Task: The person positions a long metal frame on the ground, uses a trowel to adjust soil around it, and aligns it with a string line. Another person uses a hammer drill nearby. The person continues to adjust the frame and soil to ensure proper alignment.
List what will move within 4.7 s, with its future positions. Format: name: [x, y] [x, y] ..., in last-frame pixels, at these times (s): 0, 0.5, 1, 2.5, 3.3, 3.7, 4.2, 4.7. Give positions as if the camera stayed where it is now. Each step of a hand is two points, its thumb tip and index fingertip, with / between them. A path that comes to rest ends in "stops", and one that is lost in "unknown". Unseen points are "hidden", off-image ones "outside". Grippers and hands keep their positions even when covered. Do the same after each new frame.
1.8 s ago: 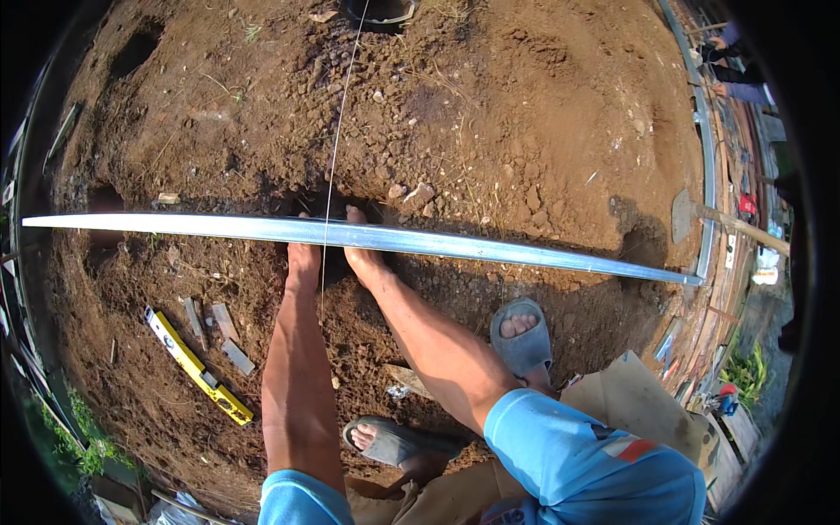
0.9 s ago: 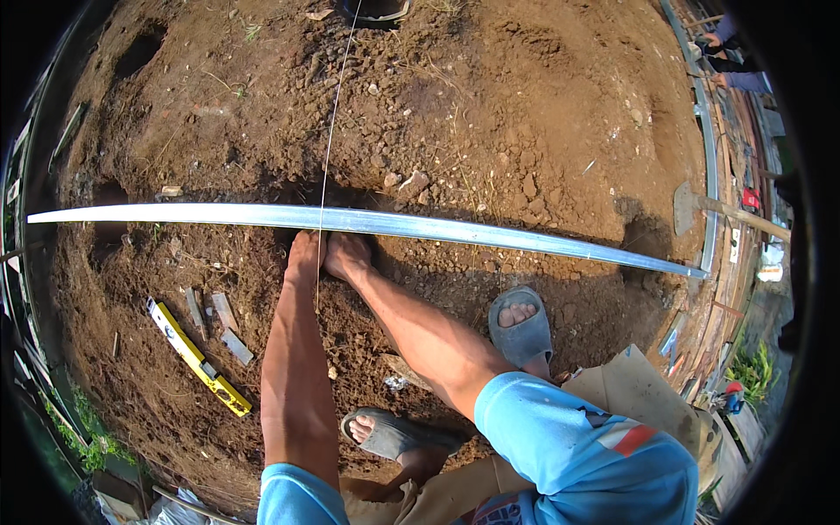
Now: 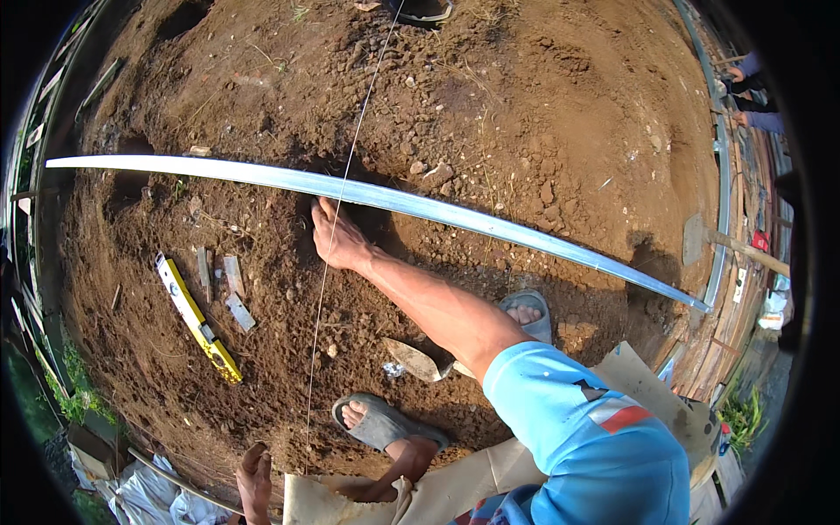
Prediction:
short metal channel piece: hidden [358, 195] [358, 195] [359, 198] [345, 211] [341, 212] hidden hidden
left hand: [260, 454]/[255, 447] [285, 451]/[284, 444] [285, 448]/[285, 442] [228, 417]/[233, 408] [326, 190]/[342, 189] [323, 178]/[343, 189] [351, 173]/[359, 178] [309, 202]/[329, 208]
right hand: [322, 232]/[323, 206] [339, 235]/[348, 235] [351, 229]/[346, 218] [383, 178]/[378, 177] [363, 181]/[355, 183] [366, 185]/[359, 189] [385, 182]/[386, 176] [386, 218]/[376, 216]

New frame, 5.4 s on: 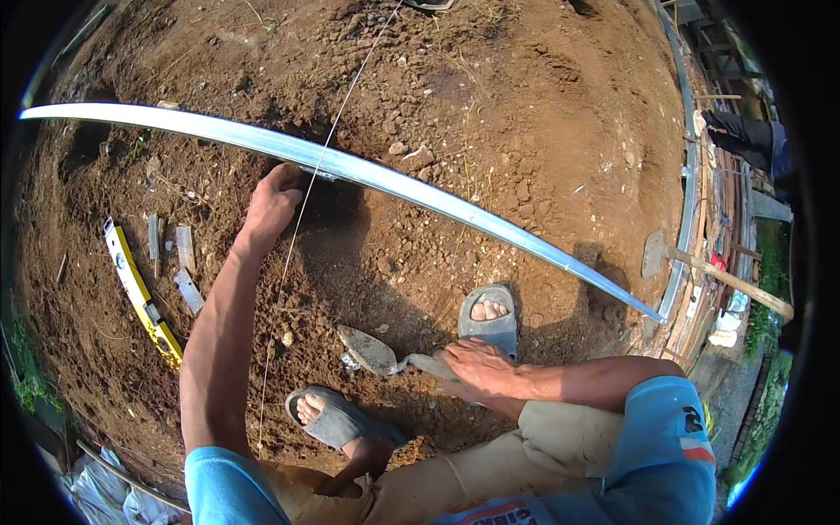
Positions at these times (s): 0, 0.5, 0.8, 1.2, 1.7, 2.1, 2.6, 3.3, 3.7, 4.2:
trowel with wooden handle: [391, 361] [377, 373] [392, 288] [348, 221] [351, 175] [339, 170] [362, 170] [337, 208] [346, 203] [350, 254]
short metal channel piece: [319, 172] [308, 177] [302, 181] [298, 195] [306, 193] [306, 186] [309, 184] [309, 183] [312, 177] hidden
left hand: [296, 191]/[296, 170] [310, 186]/[312, 166] [306, 176]/[315, 167] [303, 197]/[286, 177] [309, 199]/[291, 173] [311, 192]/[281, 163] [313, 190]/[297, 161] [320, 184]/[314, 165] [308, 186]/[302, 162] [319, 183]/[304, 155]
right hand: [438, 389]/[437, 356] [412, 396]/[420, 375] [405, 343]/[388, 344] [349, 241]/[335, 244] [337, 226]/[343, 217] [340, 214]/[340, 219] [354, 220]/[338, 231] [325, 205]/[308, 215] [338, 213]/[322, 224] [379, 286]/[376, 313]

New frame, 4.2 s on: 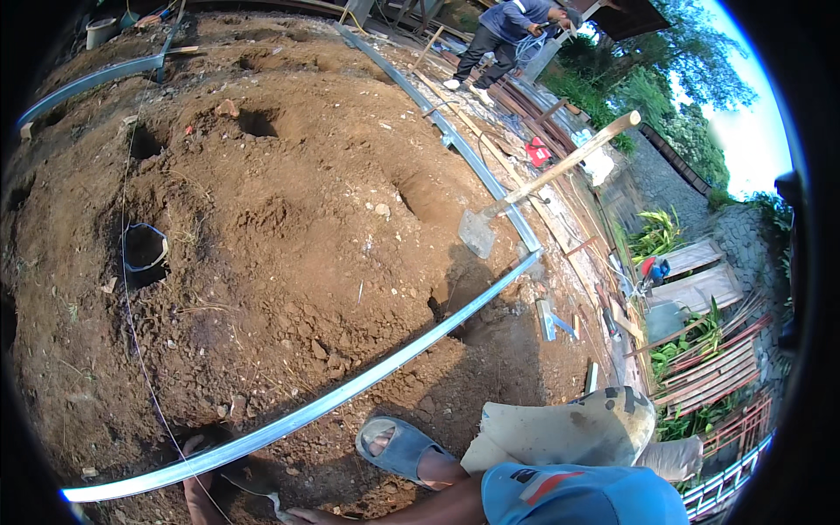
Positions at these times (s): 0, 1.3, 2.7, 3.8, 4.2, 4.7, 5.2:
trowel with wooden handle: [266, 493] outside stops
short metal channel piece: hidden [203, 449] hidden hidden [198, 450] [200, 458] [202, 468]
left hand: [214, 449]/[188, 436] [178, 436]/[191, 431] [205, 469]/[212, 480] [188, 447]/[186, 442] [192, 448]/[198, 439] [224, 474]/[224, 474] unknown
right hand: [304, 492]/[323, 505] [219, 457]/[210, 433] [220, 494]/[222, 488] [200, 424]/[200, 431] [208, 423]/[204, 434] [224, 468]/[229, 477] outside

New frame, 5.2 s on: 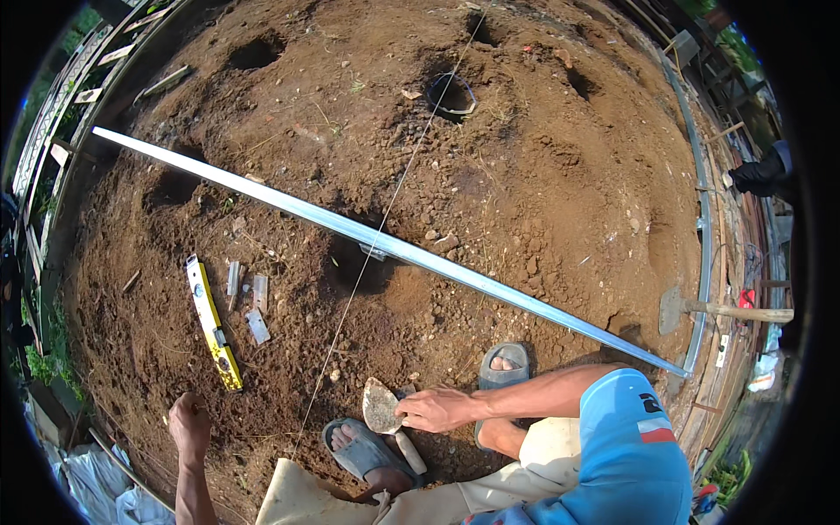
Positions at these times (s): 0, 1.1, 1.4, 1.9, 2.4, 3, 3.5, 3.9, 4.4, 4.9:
trowel with wooden handle: [391, 421] [448, 414] [454, 493] outside outside hidden [32, 269] [20, 261] [33, 263] [44, 236]
left hand: [196, 407]/[196, 407] outside outside unknown
right hand: [405, 423]/[399, 414] [518, 451]/[483, 393] [547, 521]/[548, 462] unknown

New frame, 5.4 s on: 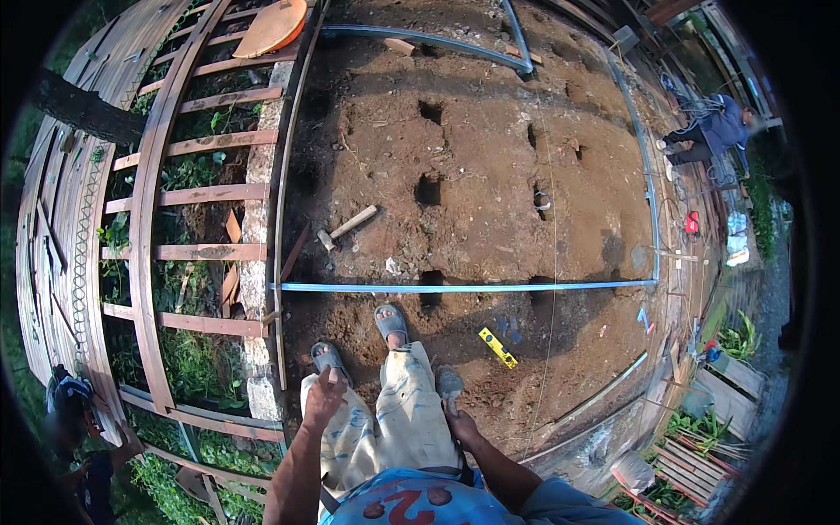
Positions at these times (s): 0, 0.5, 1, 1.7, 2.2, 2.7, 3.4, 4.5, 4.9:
trowel with wooden handle: [449, 391] [433, 430] [446, 439] [447, 391] [415, 339] [418, 341] [421, 341] hidden hidden
left hand: [343, 379]/[336, 374] [298, 376]/[285, 362] [327, 422]/[313, 406] [318, 380]/[314, 375] [311, 304]/[305, 296] [316, 299]/[307, 286] [318, 278]/[299, 265] [313, 266]/[299, 264] [316, 261]/[297, 264]
right hand: [442, 411]/[443, 421] [427, 450]/[428, 456] [440, 453]/[439, 461] [443, 410]/[446, 415] [413, 358]/[420, 362] stops

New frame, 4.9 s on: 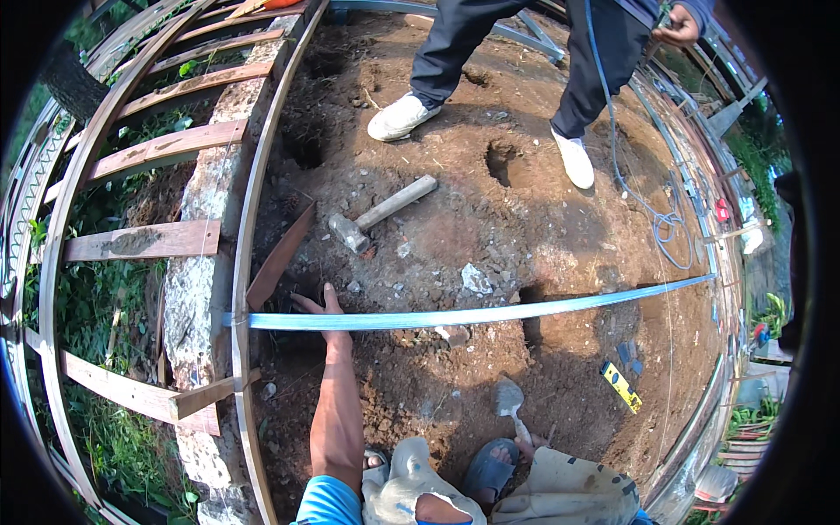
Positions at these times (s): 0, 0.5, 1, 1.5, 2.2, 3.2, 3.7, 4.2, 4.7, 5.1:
left hand: [327, 285]/[292, 296] [326, 289]/[289, 294] [371, 312]/[359, 286] [317, 343]/[300, 341] [301, 331]/[302, 329] [304, 327]/[304, 324] stops

